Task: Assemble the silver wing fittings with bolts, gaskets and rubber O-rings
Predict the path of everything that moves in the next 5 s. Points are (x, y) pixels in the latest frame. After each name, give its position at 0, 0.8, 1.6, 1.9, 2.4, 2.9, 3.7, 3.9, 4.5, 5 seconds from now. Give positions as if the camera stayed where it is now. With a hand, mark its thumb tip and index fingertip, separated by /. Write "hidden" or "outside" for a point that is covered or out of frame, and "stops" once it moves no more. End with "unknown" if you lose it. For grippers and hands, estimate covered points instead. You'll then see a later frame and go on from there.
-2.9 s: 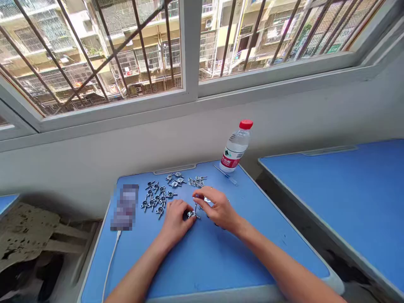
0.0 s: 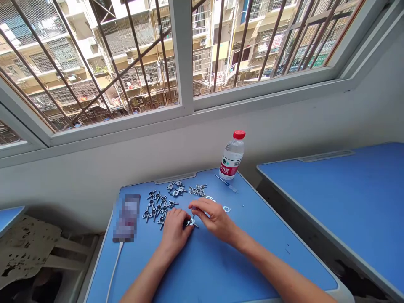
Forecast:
silver wing fitting: (191, 222) (187, 206) (182, 196) stops
silver wing fitting: hidden hidden hidden (161, 205) (167, 227) (185, 232) (189, 227) stops
thin metal driver bit: (193, 215) (202, 194) (203, 193) (204, 192) (200, 194) (201, 193) hidden hidden hidden hidden
left hand: (189, 224)/(190, 223) (186, 208)/(187, 205) (180, 197)/(181, 190) (161, 204)/(164, 202) (164, 233)/(167, 226) (176, 237)/(187, 231) (178, 222)/(188, 223) stops
right hand: (194, 208)/(189, 212) (206, 195)/(201, 193) (207, 195)/(201, 192) (207, 196)/(202, 193) (203, 198)/(198, 196) (205, 195)/(198, 192) (218, 191)/(211, 192) (220, 199)/(217, 202) (220, 207)/(215, 211) (215, 205)/(210, 206)

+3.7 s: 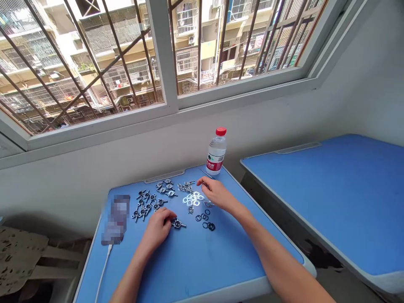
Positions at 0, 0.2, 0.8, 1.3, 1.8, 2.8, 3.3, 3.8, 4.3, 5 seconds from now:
right hand: (203, 186)/(197, 188) (206, 194)/(203, 197) (205, 202)/(201, 206) (201, 200)/(197, 202) (202, 203)/(198, 207) (204, 201)/(200, 205) (199, 204)/(194, 207) (199, 203)/(195, 206) (199, 193)/(195, 194) (195, 190)/(193, 191)

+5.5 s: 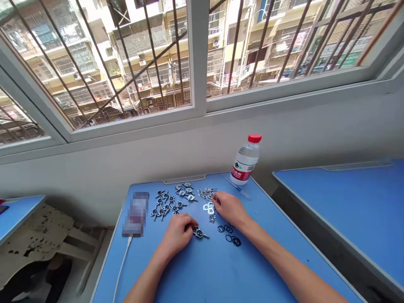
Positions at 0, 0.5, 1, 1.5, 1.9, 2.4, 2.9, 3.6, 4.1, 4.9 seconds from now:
flat silver gasket: hidden (193, 220) (196, 219) (199, 227) (198, 233) stops
left hand: (188, 227)/(199, 229) (198, 220)/(202, 218) (195, 219)/(196, 215) (196, 224)/(197, 217) (193, 240)/(200, 233) (197, 236)/(201, 235) (198, 235)/(201, 234) (191, 237)/(199, 231) stops
right hand: (215, 198)/(213, 203) (197, 217)/(199, 226) (196, 219)/(201, 227) (204, 230)/(211, 237) (205, 238)/(209, 247) (203, 231)/(209, 241) (223, 205)/(220, 211) (232, 212)/(226, 216) (224, 228)/(221, 228) (226, 229)/(221, 229)

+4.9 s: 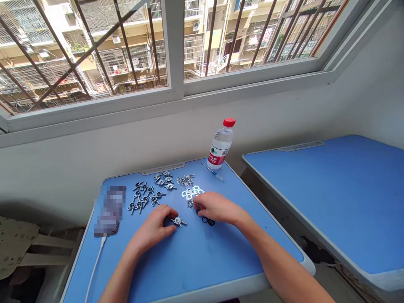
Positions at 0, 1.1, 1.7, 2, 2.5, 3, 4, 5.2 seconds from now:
left hand: (172, 228)/(178, 220) (172, 226)/(179, 223) (173, 227)/(179, 223) (174, 226)/(178, 222) (176, 223)/(179, 222) (175, 224)/(176, 222) (176, 223)/(179, 223) (170, 211)/(174, 215)
right hand: (203, 213)/(199, 214) (184, 222)/(181, 228) (182, 216)/(180, 221) (186, 205)/(183, 210) (195, 194)/(194, 199) (202, 191)/(199, 195) (203, 191)/(200, 195) (205, 184)/(200, 187)

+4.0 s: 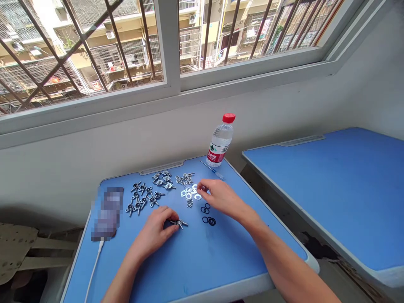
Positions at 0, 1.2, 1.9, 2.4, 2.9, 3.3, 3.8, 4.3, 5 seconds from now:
left hand: (176, 225)/(178, 224) (169, 213)/(173, 216) (168, 209)/(171, 211) (169, 207)/(169, 208) (167, 206)/(165, 206) (168, 204)/(163, 201) (165, 204)/(163, 202) (163, 201)/(161, 200) (153, 196)/(154, 197)
right hand: (202, 190)/(199, 195) (204, 183)/(200, 186) (192, 183)/(190, 182) (213, 194)/(209, 190) (216, 198)/(211, 193) (216, 196)/(213, 193) (210, 176)/(208, 177) (203, 177)/(200, 179) (193, 187)/(192, 192)

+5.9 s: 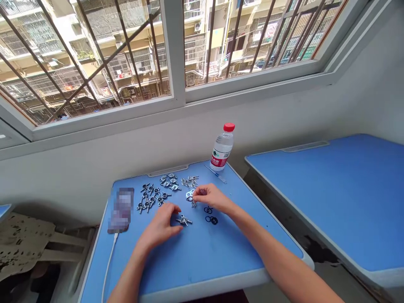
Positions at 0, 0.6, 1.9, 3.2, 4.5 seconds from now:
black rubber O-ring: (206, 210) (188, 210) hidden hidden hidden
left hand: (178, 227)/(181, 216) (182, 225)/(182, 220) (177, 212)/(181, 210) (182, 228)/(186, 220) (185, 228)/(188, 226)
right hand: (193, 200)/(193, 200) (190, 208)/(192, 210) (189, 215)/(189, 220) (195, 212)/(193, 216) (198, 226)/(199, 229)

